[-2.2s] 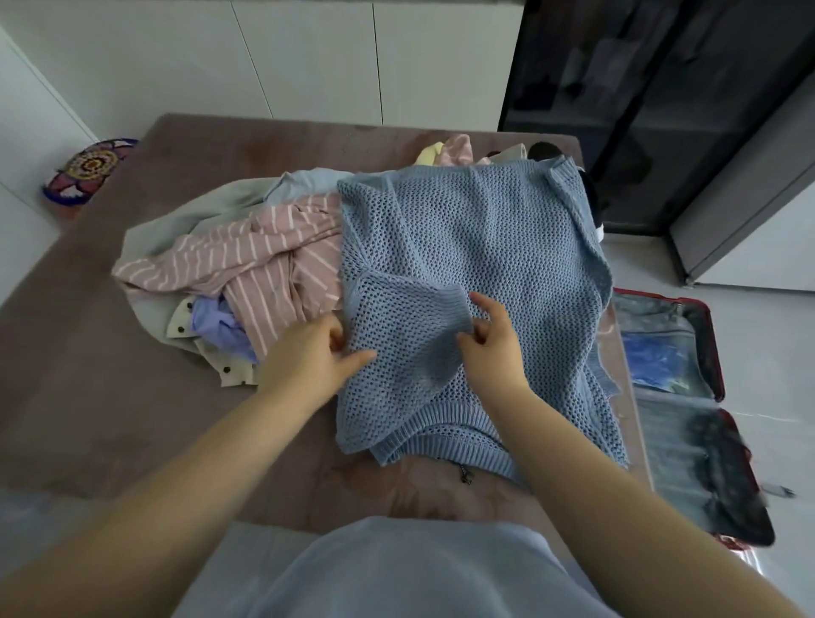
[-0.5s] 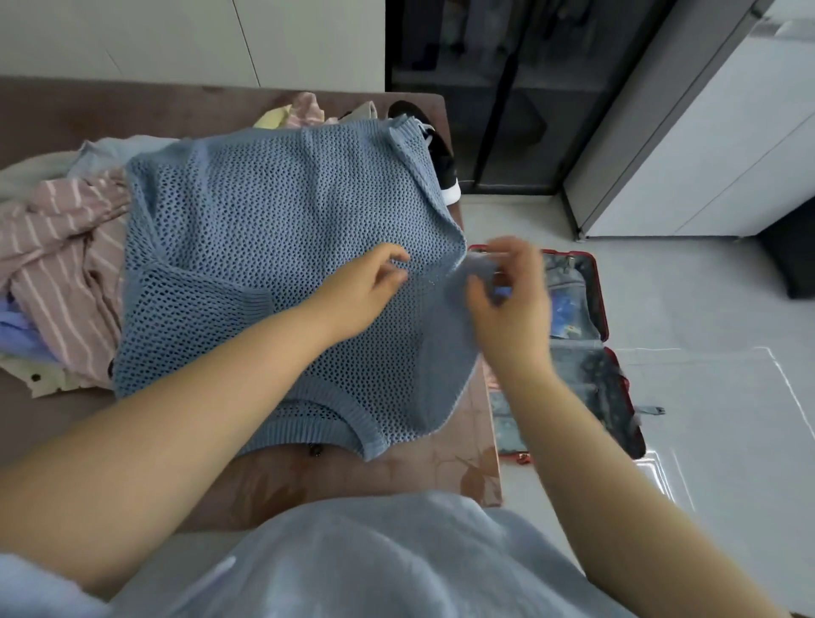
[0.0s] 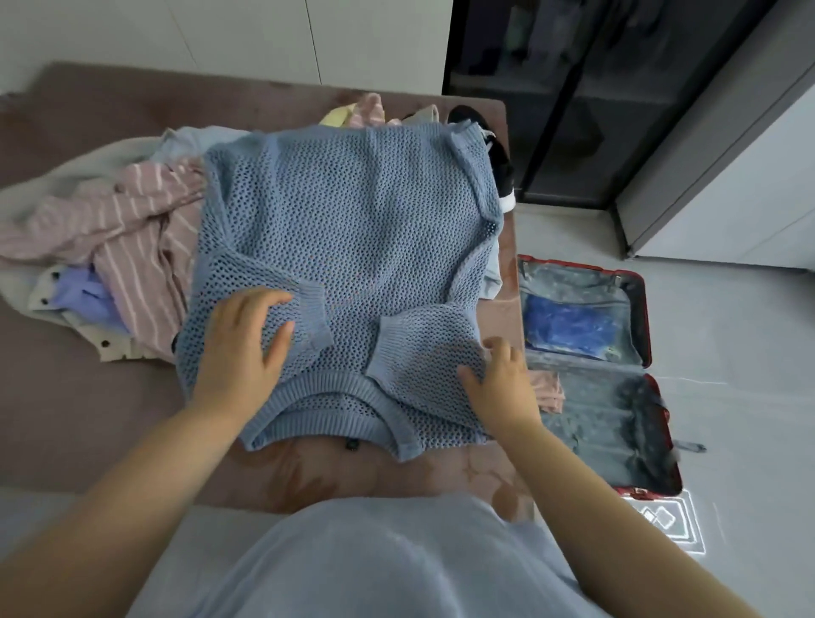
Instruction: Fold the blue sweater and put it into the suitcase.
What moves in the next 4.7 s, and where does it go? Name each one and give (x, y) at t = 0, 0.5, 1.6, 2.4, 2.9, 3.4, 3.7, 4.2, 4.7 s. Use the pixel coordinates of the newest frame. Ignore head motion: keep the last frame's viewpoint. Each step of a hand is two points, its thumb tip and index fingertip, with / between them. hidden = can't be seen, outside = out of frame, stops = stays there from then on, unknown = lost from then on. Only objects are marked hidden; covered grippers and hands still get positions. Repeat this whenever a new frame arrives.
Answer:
blue knitted sweater: (350, 280) (361, 298) (364, 295) (364, 242) (373, 222) (383, 214) (378, 218) (391, 354) (401, 391)
left hand: (289, 318)/(283, 296) (224, 401)/(207, 404) (221, 442)/(225, 427) (238, 136)/(231, 143) (258, 86)/(249, 84) (287, 290)/(292, 246) (245, 252)/(288, 229) (270, 413)/(303, 401) (347, 481)/(354, 400)
right hand: (461, 370)/(484, 345) (516, 405)/(497, 376) (468, 438)/(450, 419) (482, 227)/(461, 207) (513, 198)/(519, 190) (462, 342)/(466, 306) (504, 306)/(475, 293) (547, 402)/(508, 403) (536, 431)/(572, 390)

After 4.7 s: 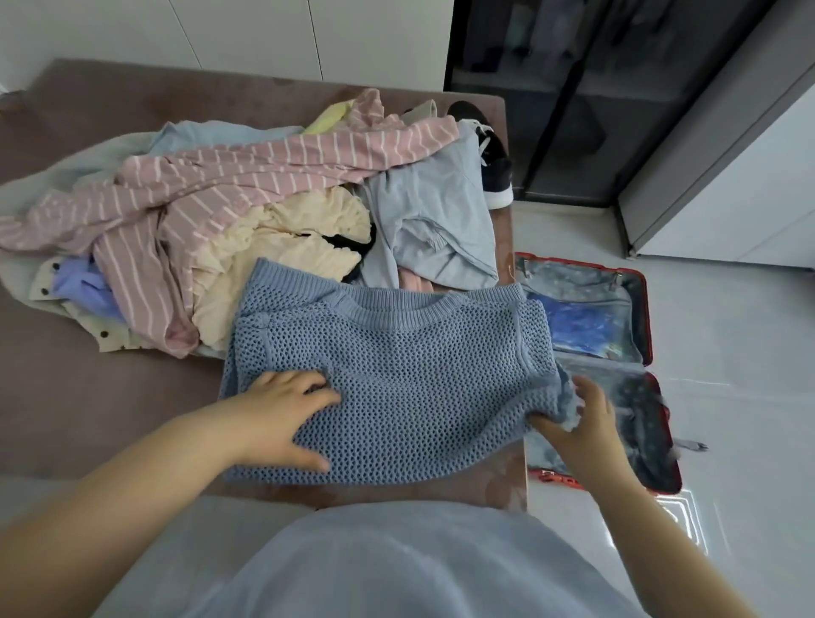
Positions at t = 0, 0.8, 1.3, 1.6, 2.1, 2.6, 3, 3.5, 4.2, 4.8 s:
blue knitted sweater: (395, 382) (346, 360) (314, 377) (316, 384) (408, 401) (400, 380) (406, 336) (406, 346) (680, 450) (715, 434)
left hand: (338, 469)/(348, 391) (340, 301)/(345, 290) (246, 392)/(207, 348) (252, 413)/(220, 394) (343, 416)/(337, 400) (352, 506)/(378, 403) (347, 317)/(335, 314) (351, 319)/(318, 325) (639, 413)/(626, 419) (672, 388)/(664, 408)
right hand: (529, 423)/(566, 383) (353, 416)/(347, 344) (357, 468)/(345, 410) (376, 496)/(356, 456) (510, 459)/(469, 443) (471, 347)/(475, 361) (460, 279)/(472, 294) (452, 328)/(475, 340) (728, 439)/(718, 439) (780, 448)/(758, 435)

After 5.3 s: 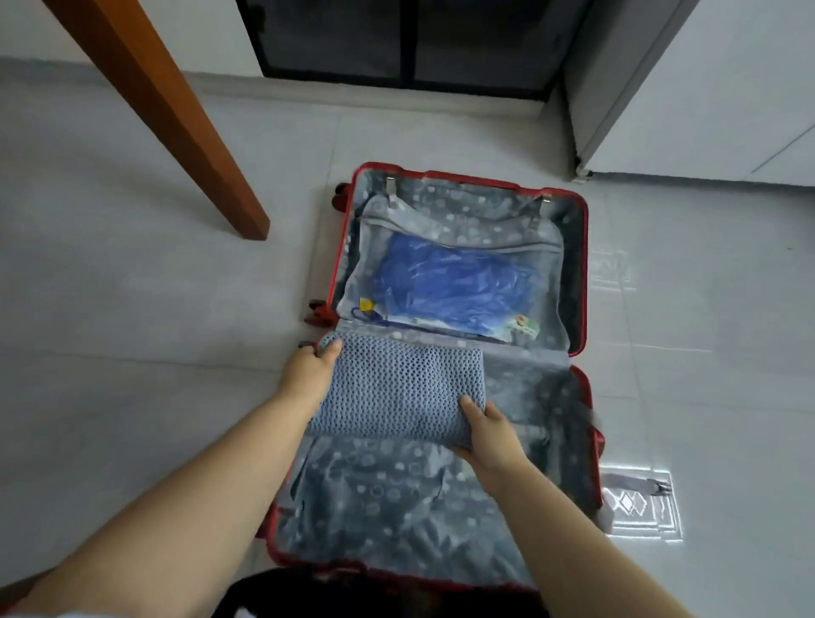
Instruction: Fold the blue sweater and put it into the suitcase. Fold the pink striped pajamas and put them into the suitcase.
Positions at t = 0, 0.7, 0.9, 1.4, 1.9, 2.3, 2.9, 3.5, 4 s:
blue knitted sweater: (401, 389) (377, 394) stops
left hand: (335, 338)/(329, 364) (353, 413)/(336, 366) (98, 495)/(114, 316) unknown
right hand: (464, 400)/(457, 396) (402, 435)/(423, 386) (201, 523)/(281, 344) unknown

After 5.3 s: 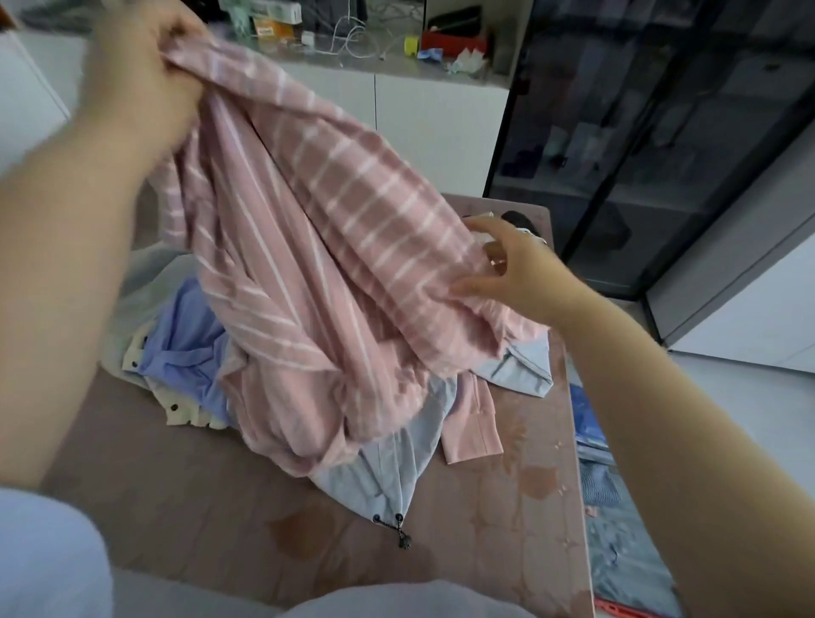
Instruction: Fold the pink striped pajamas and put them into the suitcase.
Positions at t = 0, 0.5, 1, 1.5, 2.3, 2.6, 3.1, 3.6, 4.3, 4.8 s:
pink striped pajamas: (344, 268) (380, 369) (369, 388) (368, 438) (360, 474) (372, 494) (314, 402) (341, 398) (359, 396) (357, 352)
left hand: (200, 73)/(237, 63) (199, 374)/(235, 342) (146, 367)/(183, 324) (191, 486)/(230, 431) (257, 432)/(231, 381) (233, 445)/(197, 467) (105, 205)/(118, 197) (220, 291)/(202, 285) (365, 241)/(357, 235) (305, 173)/(288, 159)
right hand: (448, 285)/(453, 240) (493, 460)/(481, 423) (542, 483)/(527, 487) (452, 439)/(450, 412) (378, 470)/(379, 446) (411, 490)/(413, 459) (499, 350)/(469, 315) (437, 404)/(430, 365) (487, 351)/(502, 354) (546, 304)/(565, 316)

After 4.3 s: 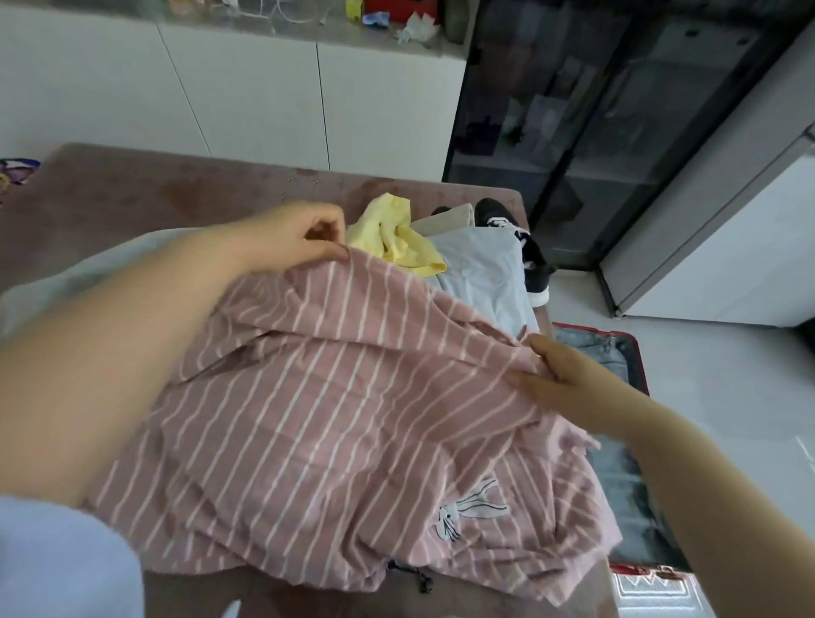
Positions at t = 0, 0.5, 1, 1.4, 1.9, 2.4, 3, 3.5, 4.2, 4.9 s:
pink striped pajamas: (357, 433) (350, 378) (374, 390) (364, 387) (357, 397) (360, 428) (371, 397) (326, 420) (318, 423) (376, 423)
left hand: (348, 257)/(339, 253) (264, 180)/(241, 162) (304, 294)/(300, 251) (273, 585)/(264, 525) (178, 568)/(185, 552) outside (102, 507)/(66, 512) (39, 594)/outside (65, 427)/(143, 447) (205, 199)/(192, 166)
right hand: (501, 376)/(516, 375) (555, 313)/(572, 323) (493, 415)/(490, 415) (489, 512)/(500, 514) (556, 511)/(529, 493) (538, 539)/(505, 550) (409, 556)/(394, 535) (47, 586)/(47, 519) (90, 545)/(107, 504) (295, 524)/(289, 522)

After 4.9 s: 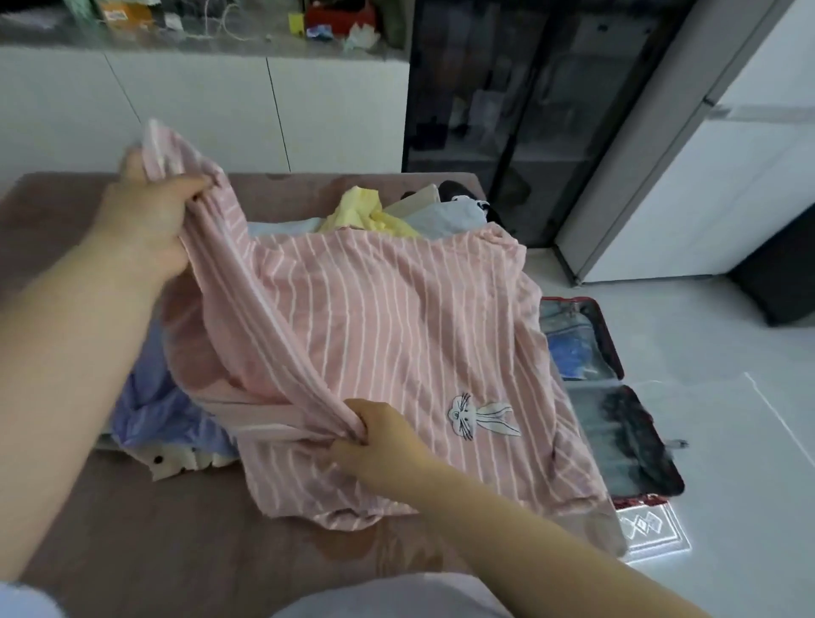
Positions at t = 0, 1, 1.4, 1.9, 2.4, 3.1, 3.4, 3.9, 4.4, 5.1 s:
pink striped pajamas: (388, 357) (481, 372) (462, 374) (466, 371) (475, 373) (475, 378) (483, 371) (484, 374) (491, 354) (438, 301)
left hand: (212, 184)/(194, 158) (407, 321)/(396, 287) (404, 283)/(421, 272) (400, 262)/(412, 256) (441, 247)/(460, 248) (408, 245)/(413, 242) (423, 214)/(426, 209) (442, 248)/(423, 246) (384, 204)/(365, 211) (261, 292)/(275, 269)
right hand: (333, 446)/(330, 442) (561, 451)/(571, 473) (567, 467)/(556, 415) (594, 450)/(595, 458) (575, 488)/(598, 494) (593, 471)/(585, 458) (605, 476)/(617, 425) (573, 467)/(588, 468) (610, 409)/(613, 420) (478, 417)/(502, 428)

